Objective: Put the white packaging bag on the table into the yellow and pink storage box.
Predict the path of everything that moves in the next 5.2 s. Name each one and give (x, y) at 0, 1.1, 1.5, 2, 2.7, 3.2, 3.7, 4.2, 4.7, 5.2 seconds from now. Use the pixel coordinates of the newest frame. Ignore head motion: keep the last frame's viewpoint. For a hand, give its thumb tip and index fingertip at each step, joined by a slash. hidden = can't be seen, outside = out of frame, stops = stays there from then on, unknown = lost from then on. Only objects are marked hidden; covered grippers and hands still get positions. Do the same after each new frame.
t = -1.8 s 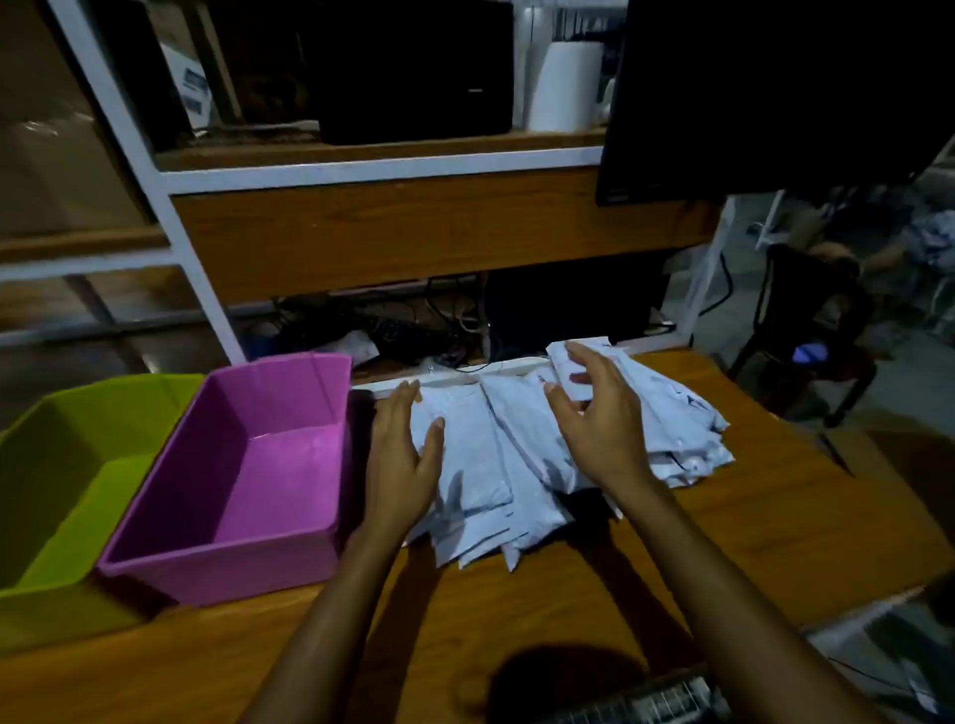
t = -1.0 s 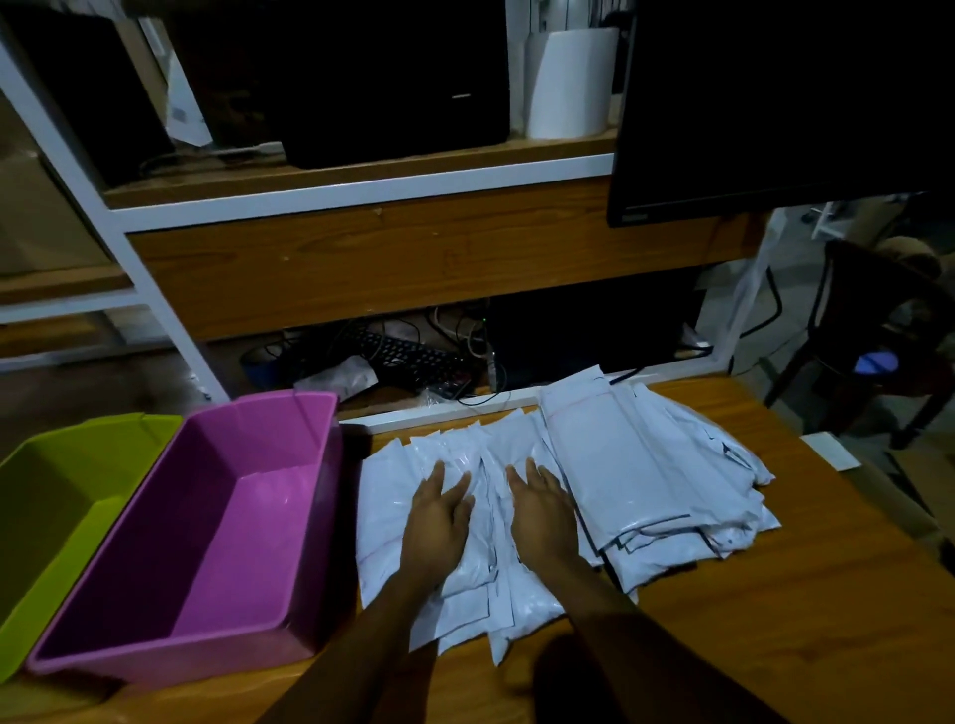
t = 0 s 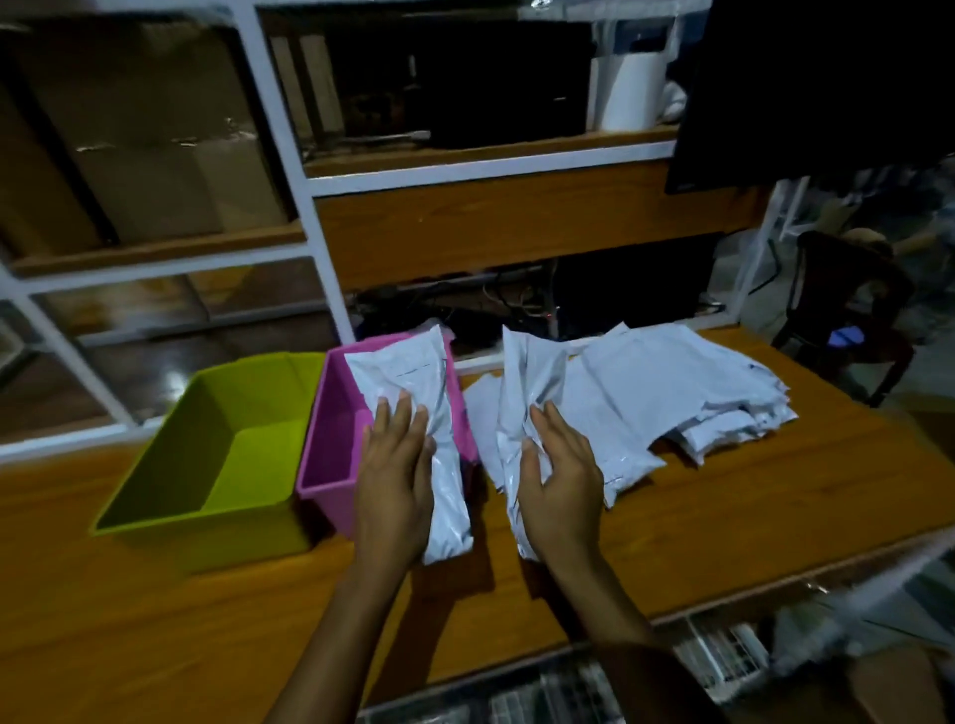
white packaging bag: (418, 445) (192, 438) (216, 480) (230, 484) (223, 474) stops
white packaging bag: (533, 440) (245, 444) (279, 476) (286, 479) (274, 457) stops
white packaging bag: (485, 421) (485, 421) (485, 421) (485, 421) (485, 421) (485, 421) (485, 421) (497, 424) (520, 414) (533, 345)
white packaging bag: hidden hidden hidden hidden hidden hidden hidden (626, 378) (615, 382) (620, 330)
left hand: (431, 443)/(424, 406) (203, 430)/(219, 419) (223, 497)/(235, 442) (242, 478)/(240, 447) (195, 452)/(192, 406) (430, 571)/(423, 511) (539, 438)/(519, 401) (499, 422)/(482, 415) (531, 402)/(515, 392) (538, 341)/(533, 318)
right hand: (527, 442)/(533, 407) (240, 437)/(242, 439) (270, 493)/(279, 441) (291, 517)/(288, 445) (230, 452)/(258, 400) (493, 587)/(516, 528) (594, 444)/(607, 413) (616, 387)/(620, 361) (612, 398)/(605, 373) (619, 340)/(624, 318)

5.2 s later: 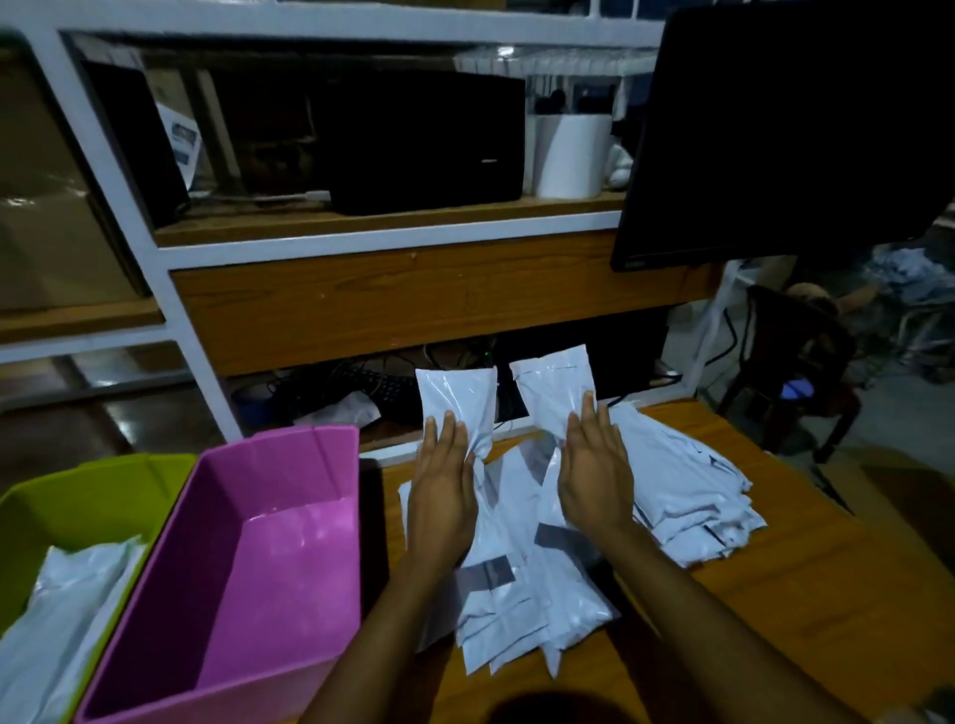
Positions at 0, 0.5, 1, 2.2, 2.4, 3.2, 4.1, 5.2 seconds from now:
white packaging bag: (457, 463) (311, 567) (214, 573) (251, 593) (250, 593) (244, 577) stops
white packaging bag: (567, 440) (465, 535) (279, 547) (326, 574) (323, 576) (308, 564) stops
white packaging bag: hidden (434, 535) (434, 535) (434, 535) (434, 535) (434, 535) (450, 542) (452, 500)
white packaging bag: hidden hidden hidden hidden hidden hidden (632, 519) (635, 480)
left hand: (465, 454)/(461, 421) (316, 554)/(310, 498) (224, 554)/(229, 550) (266, 587)/(264, 533) (261, 599)/(260, 533) outside/(273, 622) (451, 553)/(440, 520) (462, 485)/(462, 463)
right hand: (567, 447)/(574, 417) (476, 551)/(487, 496) (296, 538)/(297, 503) (328, 584)/(317, 534) (323, 602)/(314, 530) (346, 722)/(368, 625) (593, 528)/(601, 491) (628, 457)/(624, 423)

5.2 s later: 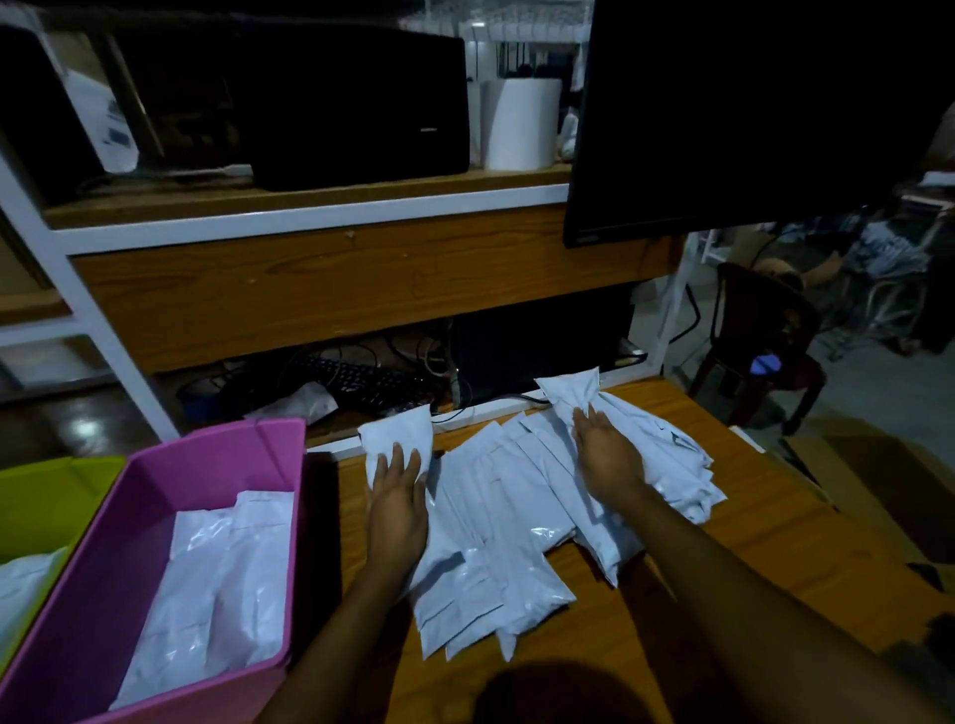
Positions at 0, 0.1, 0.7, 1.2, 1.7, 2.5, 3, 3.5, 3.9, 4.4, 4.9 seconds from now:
white packaging bag: (406, 493) (416, 482) (336, 684) outside outside outside outside outside stops
white packaging bag: (594, 463) (587, 457) (531, 688) outside outside (36, 642) (60, 637) (32, 607) stops
left hand: (415, 477)/(416, 454) (426, 465)/(427, 436) (356, 691)/(359, 600) outside outside outside outside outside outside outside (418, 571)/(401, 511)
right hand: (587, 440)/(583, 405) (580, 429)/(579, 400) (509, 683)/(514, 602) outside outside (8, 700)/(42, 572) (46, 684)/(64, 578) outside outside outside (517, 591)/(543, 530)

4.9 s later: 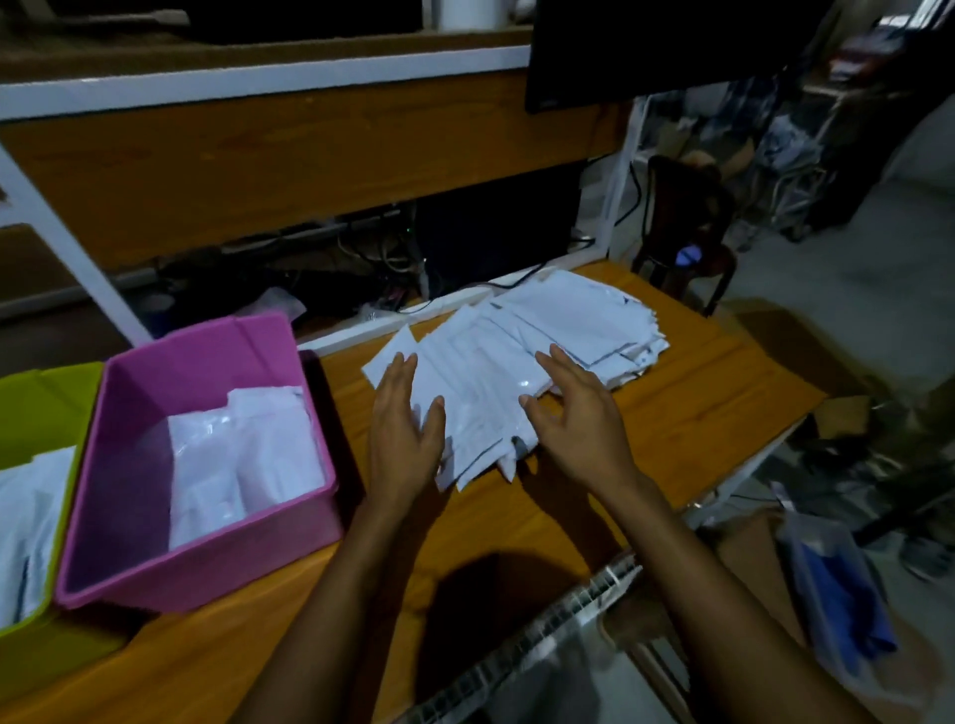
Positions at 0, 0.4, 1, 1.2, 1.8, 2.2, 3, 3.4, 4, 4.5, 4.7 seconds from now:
white packaging bag: (403, 396) (416, 389) (425, 393) (417, 383) (400, 347) (271, 425) (174, 460) (196, 470) (209, 477) (209, 466) (209, 466)
white packaging bag: hidden (553, 325) (550, 336) (556, 330) (508, 319) (417, 352) (258, 425) (267, 443) (282, 452) (274, 438) (274, 438)
left hand: (439, 396)/(413, 355) (433, 362)/(401, 342) (442, 368)/(413, 362) (435, 363)/(414, 351) (427, 340)/(410, 312) (309, 413)/(278, 375) (220, 432)/(195, 427) (209, 492)/(207, 462) (230, 482)/(224, 431) (193, 410)/(177, 371) (193, 403)/(167, 361)
right hand: (525, 394)/(539, 350) (537, 316)/(545, 289) (538, 325)/(539, 311) (546, 312)/(549, 302) (506, 313)/(512, 294) (411, 356)/(413, 316) (245, 403)/(250, 408) (246, 443)/(251, 407) (293, 493)/(268, 418) (235, 436)/(232, 365) (257, 423)/(252, 327)

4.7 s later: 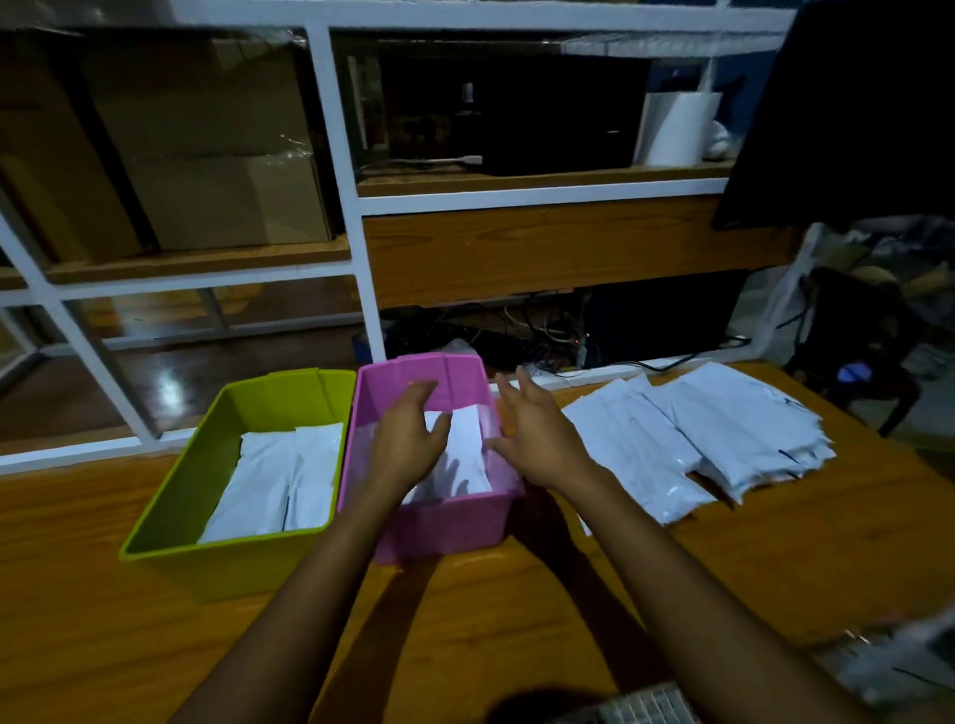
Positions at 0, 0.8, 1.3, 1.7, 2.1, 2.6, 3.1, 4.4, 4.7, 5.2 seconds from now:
white packaging bag: (600, 440) (600, 440) (595, 478) (580, 483) (580, 474) (590, 444) (586, 459) (229, 474) (246, 481) (254, 503)
white packaging bag: hidden hidden hidden (711, 437) (707, 440) (699, 432) (707, 451) (279, 443) (307, 461) (316, 486)
left hand: (446, 413)/(433, 381) (635, 515)/(612, 467) (613, 443)/(591, 422) (599, 426)/(573, 433) (621, 432)/(582, 424) (625, 404)/(594, 381) (630, 422)/(600, 384) (246, 430)/(238, 402) (277, 450)/(263, 440) (258, 521)/(283, 446)
right hand: (487, 438)/(498, 368) (709, 533)/(735, 464) (696, 445)/(707, 406) (685, 418)/(686, 394) (686, 421)/(678, 399) (691, 413)/(679, 397) (713, 421)/(709, 397) (271, 411)/(276, 386) (296, 445)/(299, 433) (311, 506)/(309, 434)

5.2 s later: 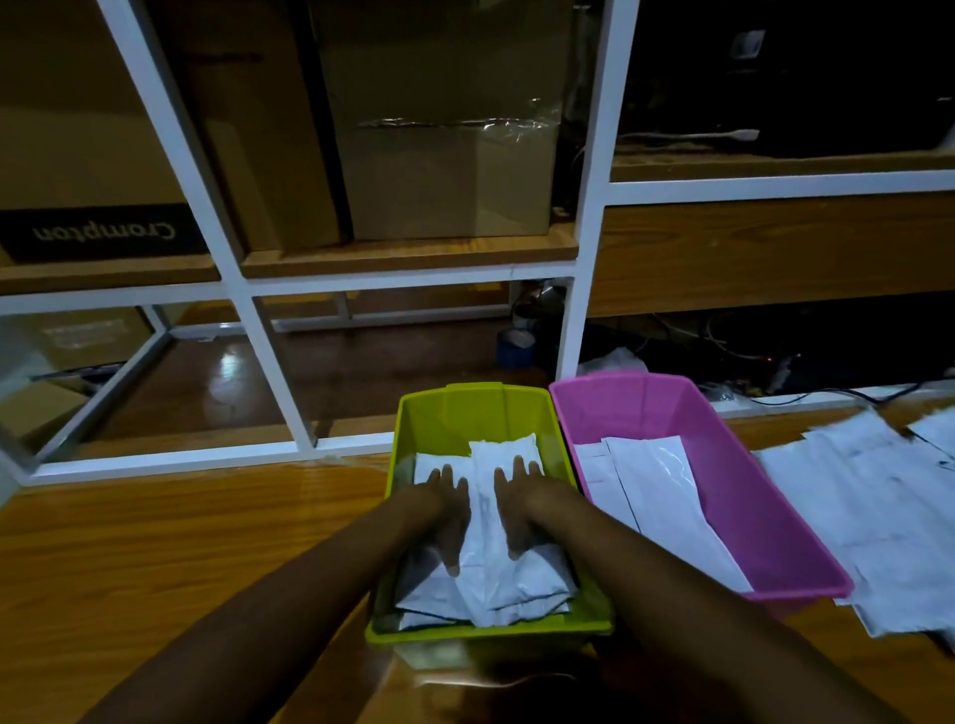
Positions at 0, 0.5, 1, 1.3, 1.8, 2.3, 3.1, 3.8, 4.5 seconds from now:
white packaging bag: (442, 537) (449, 535) (450, 519) stops
white packaging bag: (515, 525) (513, 525) (508, 497) stops
white packaging bag: (810, 500) (810, 500) (810, 500) (810, 500) (810, 500) (810, 500) (821, 508) (871, 447) outside
left hand: (457, 565)/(465, 470) (463, 563)/(451, 471) (486, 481)/(463, 416) (663, 591)/(612, 492) outside outside/(907, 489) (850, 488)/(794, 467) (884, 436)/(868, 424) outside/(944, 483)
right hand: (518, 552)/(498, 460) (513, 548)/(502, 462) (513, 498)/(527, 408) (736, 597)/(780, 490) outside outside outside outside outside

